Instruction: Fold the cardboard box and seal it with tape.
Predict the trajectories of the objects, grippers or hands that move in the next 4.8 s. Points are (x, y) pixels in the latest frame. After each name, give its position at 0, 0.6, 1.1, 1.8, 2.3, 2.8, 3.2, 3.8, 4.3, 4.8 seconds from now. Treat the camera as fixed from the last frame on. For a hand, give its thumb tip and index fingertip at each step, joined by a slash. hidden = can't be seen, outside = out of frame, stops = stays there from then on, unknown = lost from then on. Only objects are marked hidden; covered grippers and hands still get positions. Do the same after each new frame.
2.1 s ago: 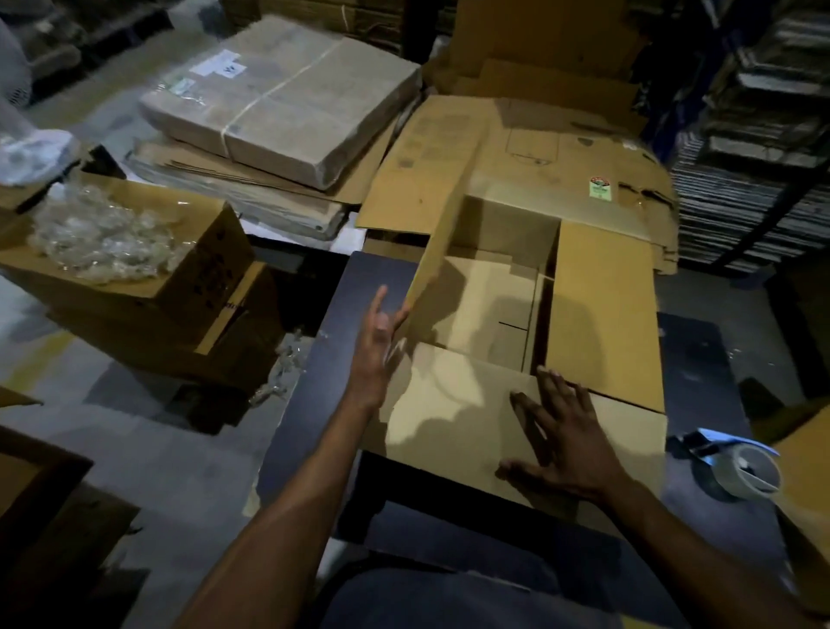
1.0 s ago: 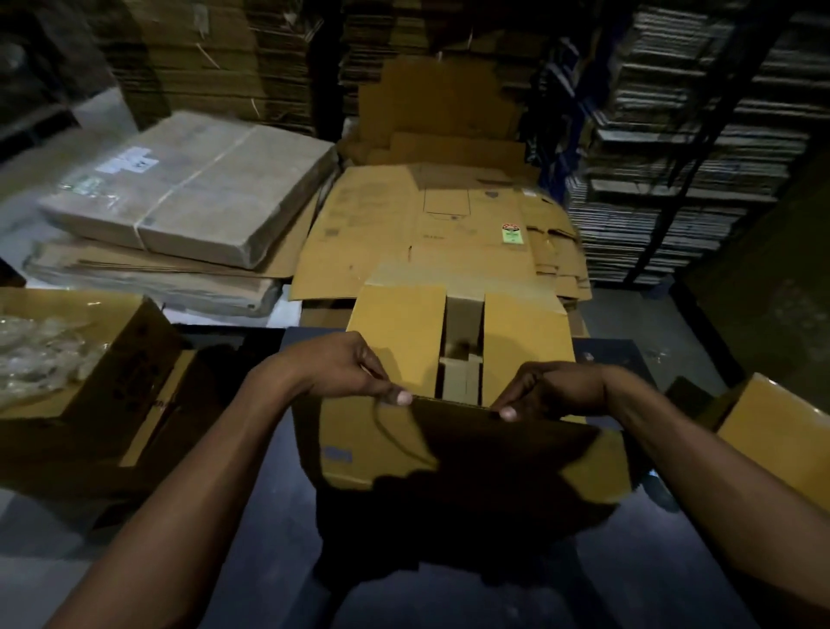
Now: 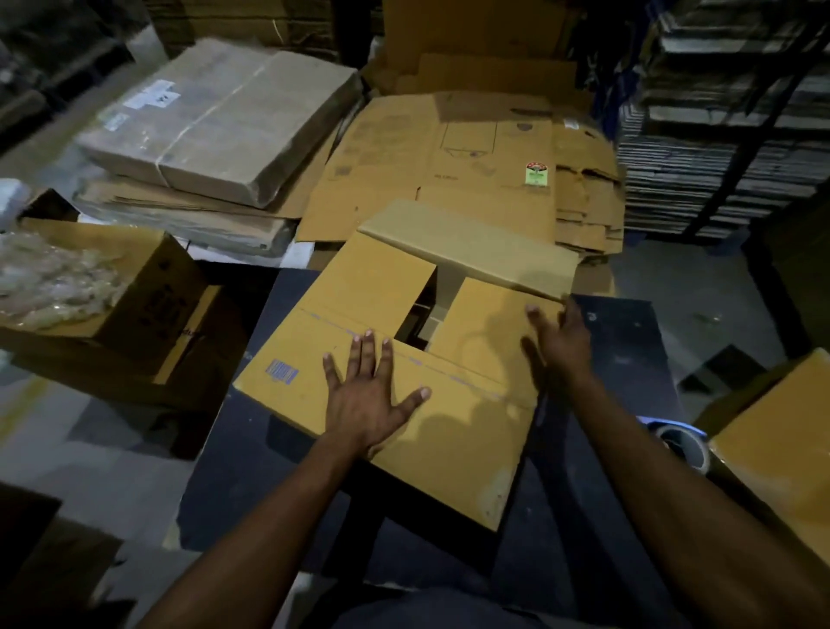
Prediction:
yellow-brown cardboard box: (415, 370) (415, 356) (403, 370) (409, 361) (437, 378) (437, 379) (445, 381) (423, 386) (416, 389) (412, 391)
blue tape dispenser with clear tape roll: (677, 442) (677, 442) (677, 442) (677, 442) (677, 442) (645, 434) (634, 365) (401, 320) (372, 333) (341, 341)
left hand: (424, 388)/(383, 337) (426, 388)/(383, 337) (426, 395)/(364, 328) (423, 368)/(407, 314) (466, 391)/(437, 362) (477, 392)/(450, 359) (460, 392)/(451, 350) (355, 383)/(341, 360) (343, 379)/(333, 342) (288, 315)/(322, 336)
right hand: (525, 307)/(547, 302) (647, 285)/(585, 280) (546, 318)/(561, 308) (508, 398)/(521, 377) (559, 363)/(564, 354) (669, 438)/(653, 423) (660, 385)/(659, 356) (415, 341)/(403, 289) (379, 350)/(366, 302) (361, 355)/(344, 310)

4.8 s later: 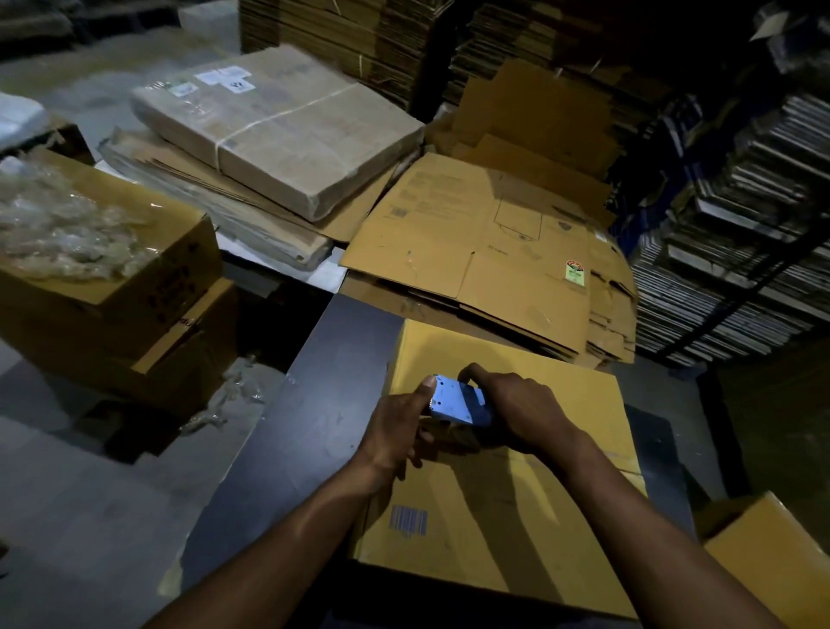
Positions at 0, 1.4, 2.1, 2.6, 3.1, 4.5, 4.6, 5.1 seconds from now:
yellow-brown cardboard box: (506, 473) (506, 473) (488, 465) (482, 462) (489, 463) (538, 474) (513, 474) (493, 472)
blue tape dispenser with clear tape roll: (459, 409) (470, 425) (435, 425) (434, 426) (448, 422) (541, 454) (511, 449) (508, 457)
left hand: (427, 373)/(438, 397) (353, 396)/(360, 418) (376, 419)/(353, 428) (406, 453)/(369, 411) (441, 462)/(415, 400) (486, 495)/(464, 418) (439, 482)/(427, 408) (443, 494)/(430, 416)
right hand: (472, 427)/(463, 376) (494, 445)/(462, 395) (443, 448)/(426, 390) (434, 447)/(422, 405) (463, 447)/(444, 410) (546, 472)/(509, 435) (521, 466)/(486, 430) (522, 457)/(478, 427)

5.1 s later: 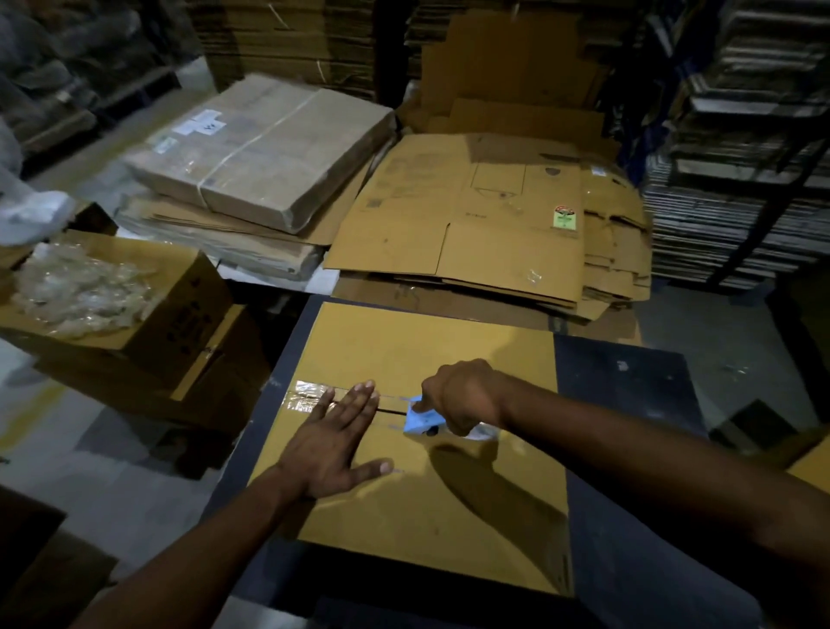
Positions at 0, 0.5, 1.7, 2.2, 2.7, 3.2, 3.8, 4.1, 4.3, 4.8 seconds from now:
yellow-brown cardboard box: (421, 434) (420, 440) (432, 443) (409, 442) (412, 441) (413, 442) (398, 435) (398, 436) (401, 438) (411, 437)
blue tape dispenser with clear tape roll: (428, 418) (440, 417) (488, 433) (484, 434) (512, 435) (525, 440) (511, 437) (535, 440) (546, 442) (563, 453)
left hand: (386, 463)/(372, 392) (389, 466)/(377, 393) (468, 498)/(441, 412) (439, 492)/(421, 411) (442, 492)/(424, 410) (499, 502)/(464, 409) (480, 501)/(463, 416) (480, 498)/(461, 414) (479, 498)/(461, 415) (524, 492)/(485, 412)
right hand: (454, 415)/(414, 394) (474, 442)/(427, 399) (509, 446)/(467, 410) (530, 454)/(476, 410) (546, 450)/(486, 407) (535, 455)/(500, 418) (527, 454)/(489, 414) (546, 459)/(509, 420) (553, 463)/(518, 422) (569, 469)/(533, 431)

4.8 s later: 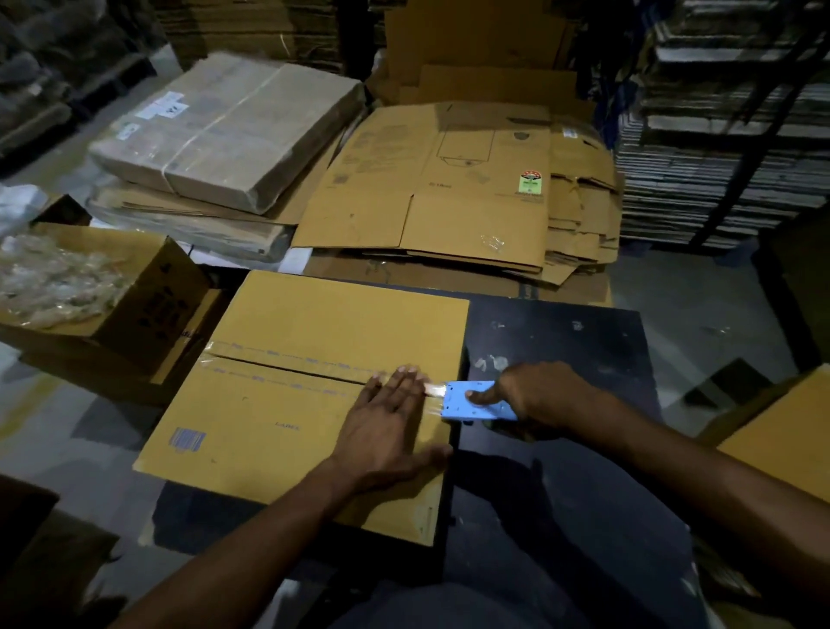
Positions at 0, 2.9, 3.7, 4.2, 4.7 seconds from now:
yellow-brown cardboard box: (324, 393) (374, 420) (404, 364) (400, 357) (396, 351)
blue tape dispenser with clear tape roll: (479, 403) (536, 446) (546, 435) stops
left hand: (448, 444)/(420, 373) (458, 459)/(445, 386) (460, 382)/(455, 331) unknown
right hand: (490, 420)/(460, 386) (552, 450)/(526, 429) (500, 344)/(505, 323) unknown

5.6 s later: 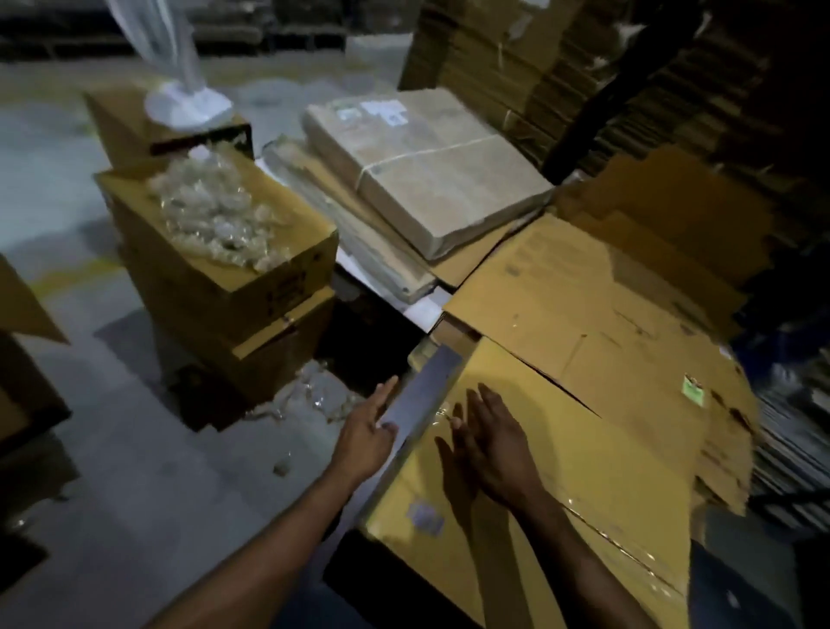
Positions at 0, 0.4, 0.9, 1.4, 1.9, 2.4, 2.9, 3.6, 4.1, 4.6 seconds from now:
yellow-brown cardboard box: (538, 493) (528, 490) (522, 508) (514, 487) (607, 481) (618, 490) stops
left hand: (397, 422)/(397, 378) (438, 437)/(428, 409) (492, 475)/(498, 439) outside/(632, 586) outside/(564, 550) outside/(596, 570) outside outside (498, 557)/(495, 594) (487, 553)/(485, 593)
right hand: (457, 420)/(468, 390) (450, 426)/(467, 390) (519, 459)/(522, 429) (658, 515)/(676, 472) (717, 606)/(750, 596) outside outside outside outside/(623, 627) outside/(612, 612)

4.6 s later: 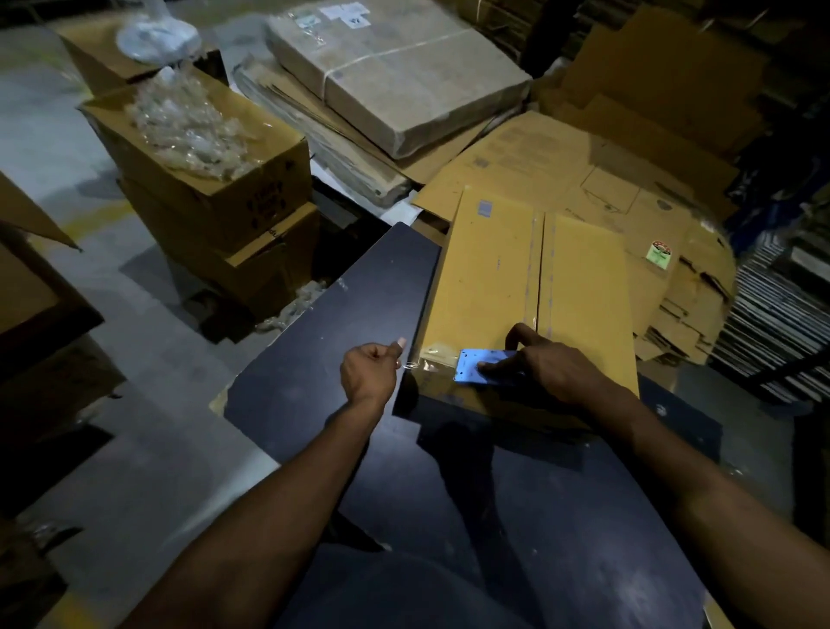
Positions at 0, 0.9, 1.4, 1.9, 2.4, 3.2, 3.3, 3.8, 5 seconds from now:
yellow-brown cardboard box: (529, 311) (526, 304) (532, 303) (532, 307) (528, 311) (497, 303) (494, 303) (493, 308) (498, 298)
blue tape dispenser with clear tape roll: (488, 370) (475, 369) (495, 374) (543, 377) (585, 401) (531, 391) (523, 392) (606, 431) (693, 488)
left hand: (402, 339)/(399, 365) (413, 353)/(410, 336) (424, 373)/(443, 348) (428, 380)/(444, 347) (423, 384)/(442, 347) (443, 374)/(468, 355) (437, 370)/(461, 353) (428, 374)/(462, 352) (508, 421)/(544, 396)
right hand: (492, 371)/(491, 361) (478, 376)/(493, 364) (495, 371)/(518, 369) (543, 380)/(553, 372) (584, 400)/(593, 388) (533, 400)/(514, 377) (530, 398)/(509, 373) (619, 447)/(607, 424) (692, 499)/(668, 462)

